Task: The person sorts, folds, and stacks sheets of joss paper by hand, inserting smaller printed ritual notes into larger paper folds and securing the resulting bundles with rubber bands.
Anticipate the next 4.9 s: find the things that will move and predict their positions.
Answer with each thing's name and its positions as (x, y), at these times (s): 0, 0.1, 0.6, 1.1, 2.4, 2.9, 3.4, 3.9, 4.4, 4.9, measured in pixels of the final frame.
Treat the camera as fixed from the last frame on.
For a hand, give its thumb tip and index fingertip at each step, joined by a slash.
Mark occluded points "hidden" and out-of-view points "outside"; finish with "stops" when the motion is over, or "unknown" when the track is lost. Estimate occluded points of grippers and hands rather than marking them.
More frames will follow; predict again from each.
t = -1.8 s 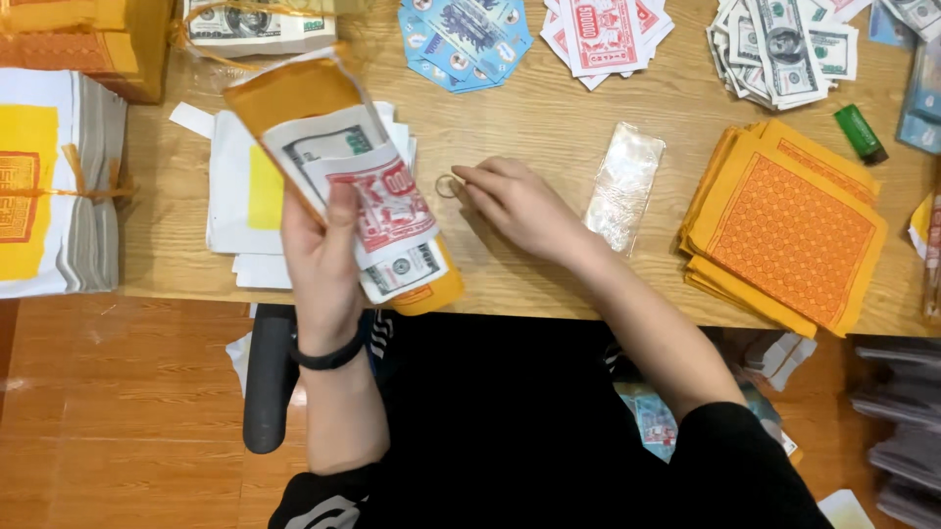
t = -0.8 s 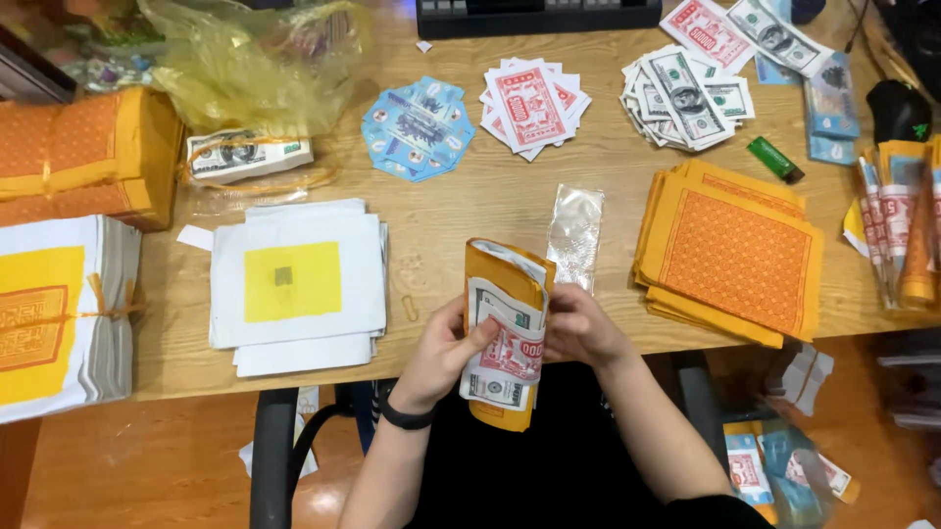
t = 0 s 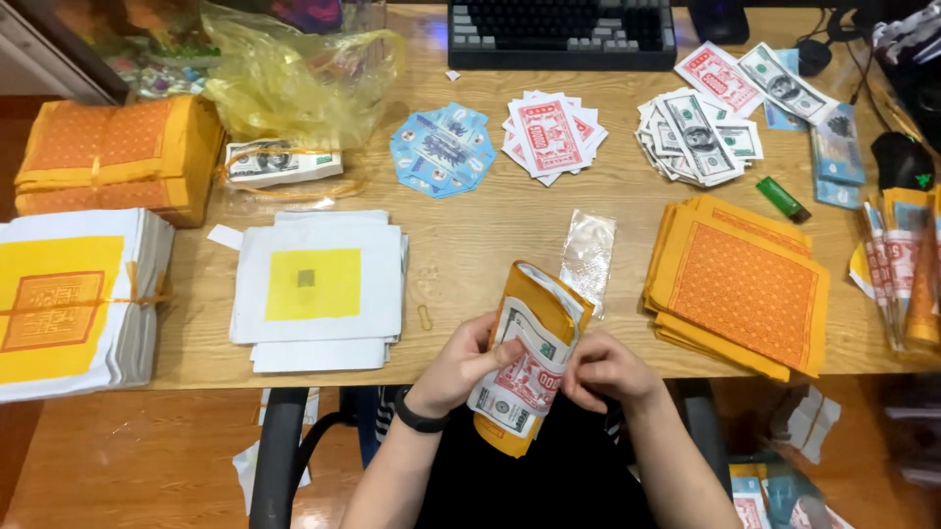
folded orange joss paper bundle with printed notes: (529, 357) (530, 354) (545, 316) (516, 257) (544, 228) (529, 205) (594, 220) outside outside outside
thin yellow rubber band: hidden hidden hidden hidden (539, 240) (536, 217) (594, 236) hidden hidden hidden
left hand: (527, 341)/(532, 332) (528, 335)/(533, 326) (542, 324)/(532, 297) (555, 285)/(540, 281) (496, 252)/(482, 201) (506, 246)/(481, 201) (558, 257)/(541, 221) (508, 272)/(515, 240) (479, 294)/(494, 265) (468, 305)/(482, 278)
right hand: (568, 373)/(559, 391) (590, 366)/(573, 381) (545, 315)/(562, 276) (554, 266)/(556, 253) (566, 241)/(552, 245) (554, 293)/(553, 249) (634, 287)/(586, 259) outside outside outside

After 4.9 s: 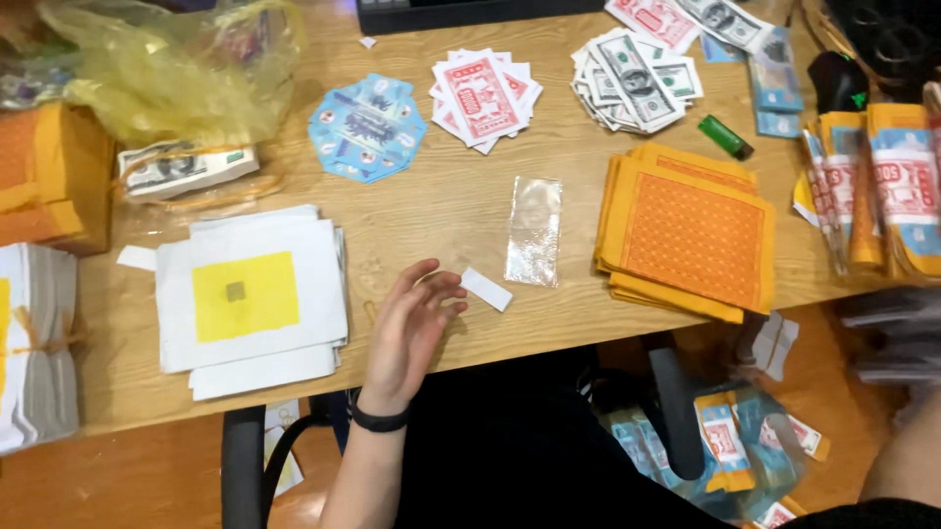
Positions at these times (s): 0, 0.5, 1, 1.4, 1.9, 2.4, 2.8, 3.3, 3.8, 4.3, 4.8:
orange patterned joss paper sheet: (694, 238) (694, 238) (694, 238) (695, 221) (713, 153) (499, 237) (503, 244) (498, 247) (501, 244) (504, 241) (502, 236)
white joss paper sheet with yellow square: (246, 295) (246, 295) (246, 295) (246, 295) (246, 295) (246, 295) (252, 288) (255, 271) (483, 251) (491, 246) (497, 243)
left hand: (418, 292)/(431, 261) (425, 293)/(432, 288) (421, 296)/(429, 289) (400, 292)/(407, 284) (249, 282)/(261, 269) (269, 327)/(273, 308) (268, 348)/(284, 302) (241, 294)/(247, 289) (434, 220)/(442, 222) (453, 228)/(436, 215) (444, 211)/(421, 189)
right hand: (918, 109)/(924, 90) (793, 202)/(784, 200) (685, 296)/(666, 239) (690, 280)/(679, 237) (721, 183)/(731, 153) (532, 213)/(525, 201) (537, 221)/(529, 211) (534, 229)/(526, 210) (542, 228)/(534, 204) (533, 226)/(525, 201) (535, 231)/(530, 191)

